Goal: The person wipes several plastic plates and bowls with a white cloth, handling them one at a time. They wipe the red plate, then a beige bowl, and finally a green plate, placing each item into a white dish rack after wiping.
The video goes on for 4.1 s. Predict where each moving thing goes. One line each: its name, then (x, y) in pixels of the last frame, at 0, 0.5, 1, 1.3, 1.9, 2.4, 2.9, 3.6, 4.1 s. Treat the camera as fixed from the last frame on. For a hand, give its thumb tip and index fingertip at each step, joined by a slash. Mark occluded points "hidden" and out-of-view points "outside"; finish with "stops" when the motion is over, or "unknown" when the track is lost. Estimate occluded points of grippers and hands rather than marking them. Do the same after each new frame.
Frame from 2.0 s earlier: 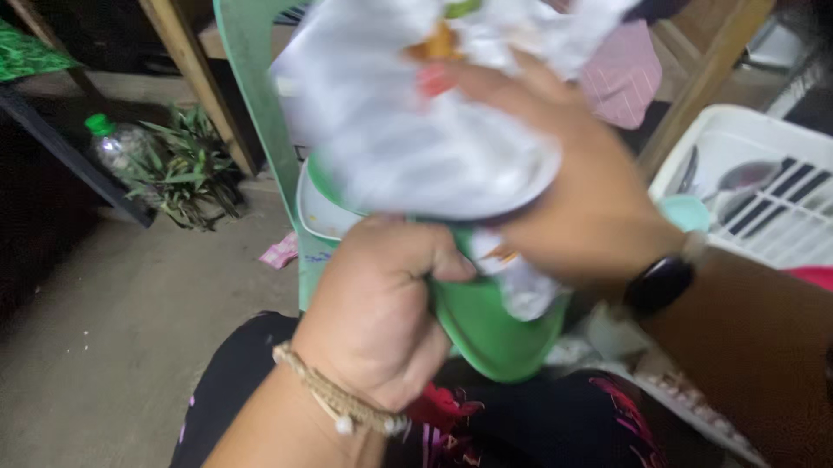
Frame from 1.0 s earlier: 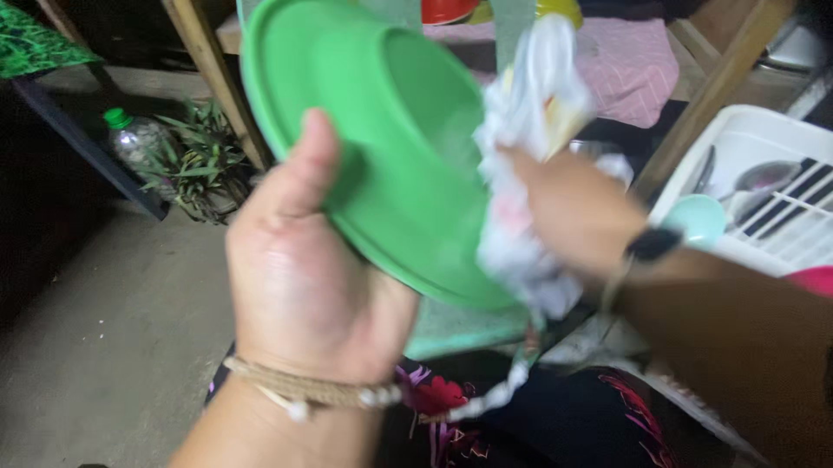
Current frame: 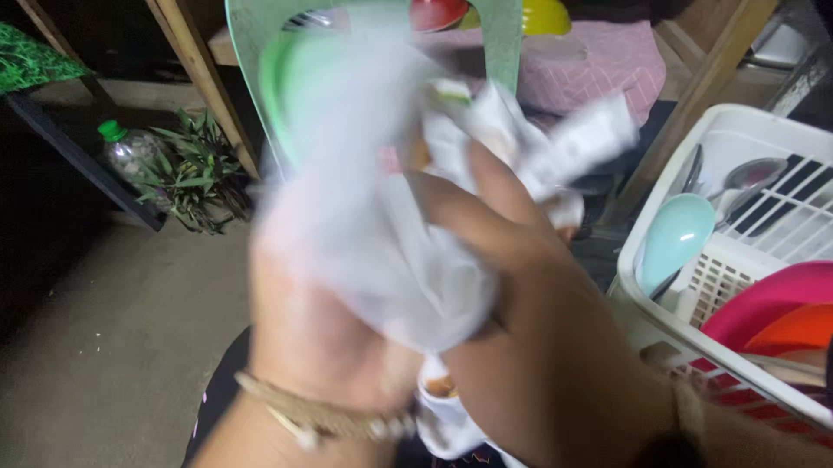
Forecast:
green plastic plate: (289, 85) (421, 193) (468, 295) (503, 217) (538, 341) (420, 167) (479, 225) (360, 154) (465, 230)
white patterned cloth: (397, 189) (577, 158) (418, 122) (595, 113) (447, 147) (556, 213) (486, 109) (445, 186) (576, 176)
left hand: (318, 90)/(404, 57) (337, 129)/(437, 109) (425, 148)/(473, 135) (403, 152)/(492, 123) (405, 191)/(482, 153) (306, 113)/(377, 81) (381, 122)/(451, 95) (315, 118)/(396, 89) (362, 168)/(429, 141)
right hand: (455, 297)/(439, 234) (536, 189)/(525, 150) (445, 199)/(434, 86) (539, 140)/(525, 111) (420, 198)/(416, 157) (536, 208)/(549, 186) (454, 120)/(477, 106) (452, 231)/(410, 127) (556, 159)/(551, 151)

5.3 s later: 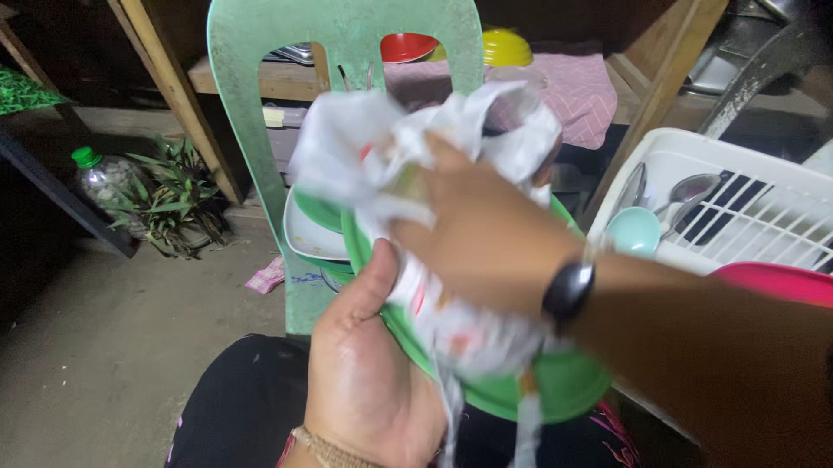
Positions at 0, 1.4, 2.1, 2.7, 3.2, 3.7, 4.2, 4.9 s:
green plastic plate: (475, 325) (336, 155) (405, 193) (389, 196) (413, 223) (559, 311) (467, 262) (460, 276)
white patterned cloth: (423, 189) (423, 191) (549, 200) (549, 217) (415, 320) (539, 233) (501, 238) (499, 172)
left hand: (384, 249)/(452, 215) (272, 138)/(345, 101) (260, 170)/(336, 142) (297, 216)/(352, 235) (340, 256)/(383, 250) (443, 242)/(499, 235) (361, 248)/(415, 244) (353, 264)/(403, 257)
right hand: (409, 231)/(394, 186) (418, 247)/(409, 166) (542, 132)/(526, 155) (531, 226)/(501, 225) (480, 366)/(404, 313) (518, 213)/(516, 153) (493, 256)/(463, 187) (504, 132)/(502, 108)

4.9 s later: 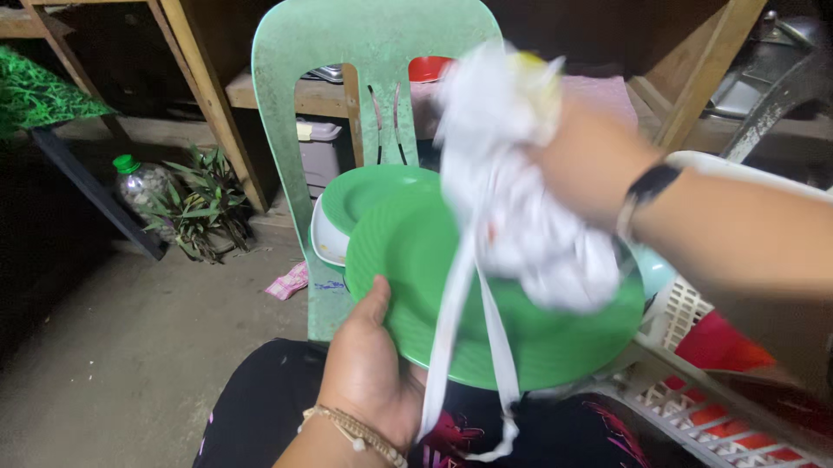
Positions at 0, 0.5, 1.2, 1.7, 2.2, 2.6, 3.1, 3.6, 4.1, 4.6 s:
green plastic plate: (482, 286) (476, 290) (522, 296) (556, 295) (573, 312) (441, 225) (525, 244) (486, 243) (565, 316) (557, 315)
white patterned cloth: (521, 189) (463, 271) (452, 219) (498, 180) (503, 181) (448, 287) (437, 255) (440, 272) (502, 191) (492, 193)
left hand: (381, 270)/(427, 265) (380, 273)/(420, 258) (394, 264)/(443, 256) (421, 255)/(470, 247) (420, 263)/(476, 253) (379, 249)/(423, 242) (427, 226)/(485, 233) (415, 259)/(450, 244) (471, 295)/(496, 271) (456, 315)/(483, 305)
right hand: (527, 151)/(525, 129) (493, 184)/(465, 218) (485, 265)/(464, 212) (512, 210)/(474, 175) (496, 217)/(474, 177) (451, 342)/(438, 308) (433, 317)/(401, 262) (456, 332)/(451, 315) (476, 243)/(473, 186) (467, 249)/(456, 188)

